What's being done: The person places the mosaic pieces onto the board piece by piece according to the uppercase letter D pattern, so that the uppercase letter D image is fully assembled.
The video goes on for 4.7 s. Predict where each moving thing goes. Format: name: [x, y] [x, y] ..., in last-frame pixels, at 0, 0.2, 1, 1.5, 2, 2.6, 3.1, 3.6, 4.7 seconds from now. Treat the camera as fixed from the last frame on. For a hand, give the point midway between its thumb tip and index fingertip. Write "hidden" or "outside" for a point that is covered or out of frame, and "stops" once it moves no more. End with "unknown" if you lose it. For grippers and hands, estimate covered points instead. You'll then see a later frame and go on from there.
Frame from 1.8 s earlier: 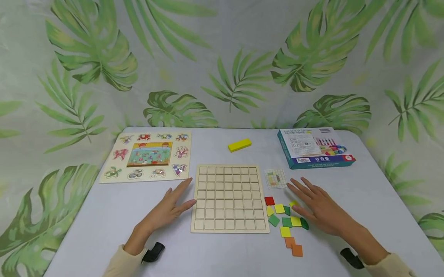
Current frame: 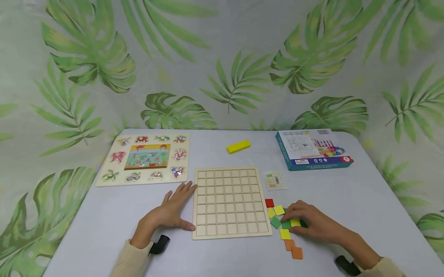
green square tile: [286, 224] [286, 224] [285, 220] [271, 208] [249, 198] [222, 188] [210, 184] stops
right hand: [286, 225] [285, 225] [284, 221] [272, 209] [251, 199] [224, 188] [213, 184] [213, 182] [216, 182]

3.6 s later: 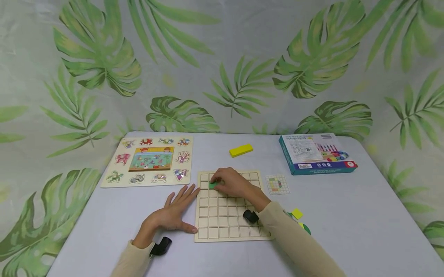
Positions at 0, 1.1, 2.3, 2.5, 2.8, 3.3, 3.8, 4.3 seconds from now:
right hand: [215, 185] [218, 184] [258, 218] [266, 221] [273, 225] [277, 228] stops

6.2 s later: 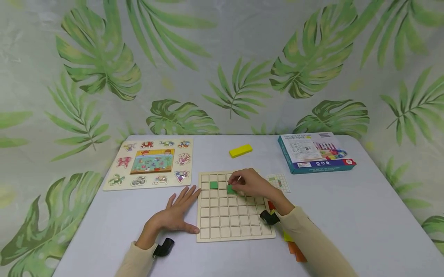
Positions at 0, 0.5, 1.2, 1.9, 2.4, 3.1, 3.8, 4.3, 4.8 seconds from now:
green square tile: [231, 189] [224, 185] stops
right hand: [233, 187] [226, 182] [226, 186] [230, 185] [245, 194] [279, 206] [297, 210] stops

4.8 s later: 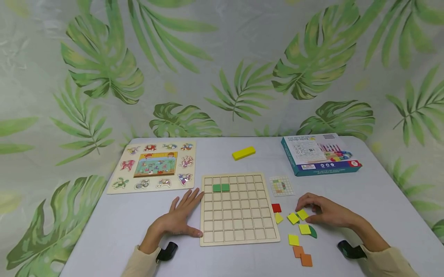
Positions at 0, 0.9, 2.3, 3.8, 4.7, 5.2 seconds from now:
yellow square tile: [302, 214] [296, 208] [238, 187] [233, 187] stops
right hand: [302, 214] [295, 208] [241, 188] [238, 191] [245, 191] [259, 198]

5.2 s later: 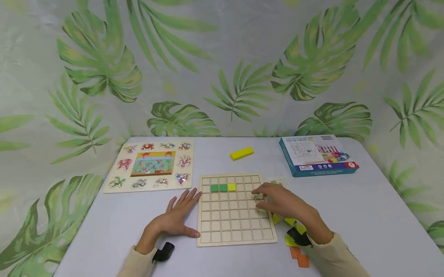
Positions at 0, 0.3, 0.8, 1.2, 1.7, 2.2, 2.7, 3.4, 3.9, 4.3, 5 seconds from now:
yellow square tile: [290, 221] [290, 221] [290, 221] [290, 221] [290, 221] [288, 221] [287, 221] [279, 212] [264, 199] [248, 196] [220, 193]
right hand: [257, 198] [264, 203] [273, 210] [282, 211] [286, 217] [287, 219] [288, 216] [280, 208] [263, 197] [248, 194] [220, 191]

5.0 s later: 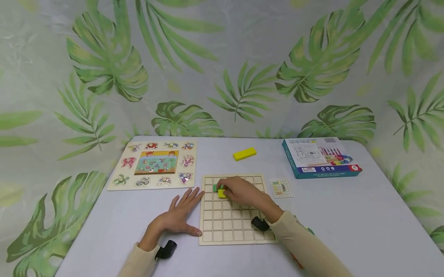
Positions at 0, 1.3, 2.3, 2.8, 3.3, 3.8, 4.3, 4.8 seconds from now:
right hand: [222, 190] [224, 194] [261, 207] [277, 214] [291, 224] [300, 232] stops

